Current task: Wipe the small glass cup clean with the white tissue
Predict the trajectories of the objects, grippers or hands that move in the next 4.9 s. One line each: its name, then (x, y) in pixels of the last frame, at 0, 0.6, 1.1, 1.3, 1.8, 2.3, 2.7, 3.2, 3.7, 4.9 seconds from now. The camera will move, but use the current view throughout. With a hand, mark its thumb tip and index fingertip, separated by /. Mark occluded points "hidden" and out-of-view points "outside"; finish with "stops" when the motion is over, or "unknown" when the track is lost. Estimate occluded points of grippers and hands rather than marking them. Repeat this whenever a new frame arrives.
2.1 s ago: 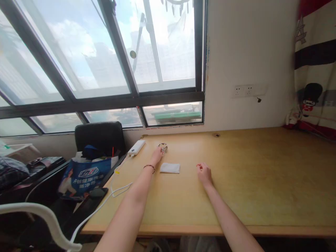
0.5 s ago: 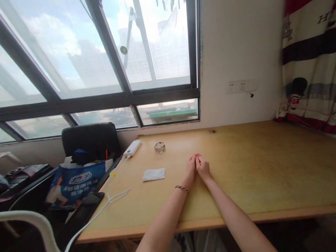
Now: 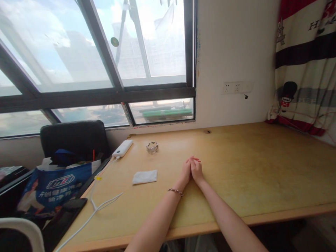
white tissue: (145, 177) (145, 177) (145, 177) (145, 177) (145, 177) (145, 177) (145, 177) (183, 168) (183, 168) (184, 165)
left hand: (194, 158)/(199, 161) (195, 159)/(199, 162) (197, 159)/(199, 163) (197, 160)/(199, 164) (197, 160)/(198, 164) (195, 161)/(198, 165) (172, 165)/(163, 161) (182, 166)/(183, 164) (180, 165)/(180, 167) (182, 164)/(183, 161)

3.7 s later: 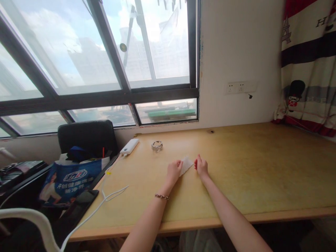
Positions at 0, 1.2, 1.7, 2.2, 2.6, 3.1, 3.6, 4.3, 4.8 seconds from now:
small glass cup: (157, 146) (157, 146) (157, 146) (159, 148) (182, 149) (198, 156) (197, 156) (192, 162) (194, 159)
white tissue: (185, 165) (186, 162) (194, 158) (193, 158) (200, 154) (199, 163) (200, 161) (195, 165) (195, 168)
left hand: (183, 162)/(183, 165) (185, 162)/(186, 159) (169, 152)/(168, 150) (161, 149)/(161, 150) (183, 157)/(184, 155) (195, 167)/(198, 162) (198, 164)/(193, 152) (188, 158)/(188, 155) (197, 164)/(196, 156)
right hand: (198, 155)/(195, 162) (192, 158)/(188, 159) (198, 156)/(198, 154) (199, 156)/(199, 154) (205, 152)/(201, 150) (197, 158)/(199, 157) (201, 155)/(199, 161) (196, 158)/(196, 159) (195, 158)/(194, 162)

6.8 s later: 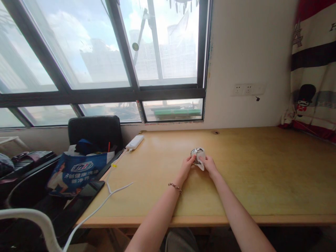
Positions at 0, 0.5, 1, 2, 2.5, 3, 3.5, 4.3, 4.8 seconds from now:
small glass cup: (197, 155) (197, 158) (198, 156) (199, 155) (197, 164) (195, 163) (194, 155) stops
white tissue: (201, 160) (201, 159) (201, 160) (200, 163) (201, 165) (201, 163) (210, 156) (199, 156) (198, 164)
left hand: (195, 156)/(199, 158) (191, 155)/(197, 159) (203, 164)/(201, 158) (198, 159)/(200, 158) (195, 158)/(196, 166) (194, 157)/(197, 164) (190, 155)/(194, 156) (194, 157)/(195, 158) (197, 161)/(195, 153)

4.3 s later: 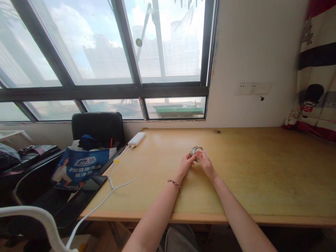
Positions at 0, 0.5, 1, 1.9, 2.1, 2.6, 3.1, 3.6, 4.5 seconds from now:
small glass cup: (197, 154) (197, 152) (201, 148) (204, 152) (203, 154) (203, 160) (201, 156) (194, 152) (209, 151)
white tissue: (201, 154) (200, 163) (202, 158) (193, 154) (200, 153) (201, 153) (195, 158) (189, 150) (204, 155)
left hand: (196, 156)/(197, 157) (199, 159)/(197, 152) (202, 158)/(204, 157) (194, 154)/(196, 154) (203, 159)/(204, 151) (201, 158)/(204, 154) (194, 152)/(200, 154) (201, 158)/(195, 148) (214, 172)/(205, 154)
right hand: (201, 155)/(195, 152) (198, 155)/(195, 154) (209, 151)/(203, 149) (205, 153)/(204, 150) (204, 152)/(201, 151) (204, 154)/(204, 160) (209, 152)/(205, 153) (203, 153)/(199, 151) (217, 151)/(212, 151)

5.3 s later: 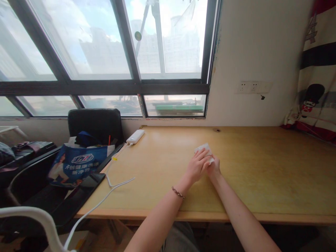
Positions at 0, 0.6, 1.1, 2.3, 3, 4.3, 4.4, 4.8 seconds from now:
white tissue: (204, 151) (198, 152) (206, 155) (205, 154) (205, 154) (199, 154) (198, 153) (197, 157)
left hand: (209, 163)/(214, 156) (198, 153)/(200, 150) (208, 163)/(214, 162) (200, 161)/(209, 157) (200, 160)/(209, 158) (199, 153)/(201, 149) (198, 153)/(200, 150) (198, 155)/(200, 156)

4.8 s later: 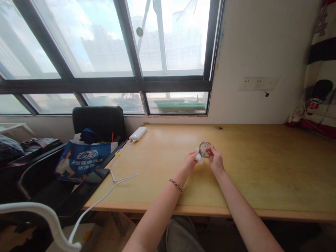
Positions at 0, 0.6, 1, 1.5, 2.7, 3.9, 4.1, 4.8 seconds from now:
white tissue: (198, 154) (199, 157) (198, 158) (197, 158) (197, 150) (199, 149) (198, 149) (199, 145)
left hand: (200, 152)/(202, 153) (198, 148)/(200, 152) (197, 149)/(199, 151) (198, 151)/(199, 152) (209, 160)/(210, 156) (206, 156)/(208, 161) (206, 156)/(206, 162) (199, 148)/(201, 142)
right hand: (212, 146)/(210, 149) (199, 152)/(198, 152) (202, 150)/(203, 145) (206, 147)/(205, 144) (207, 150)/(208, 147) (208, 149)/(208, 148) (208, 149)/(208, 147) (211, 148)/(206, 146)

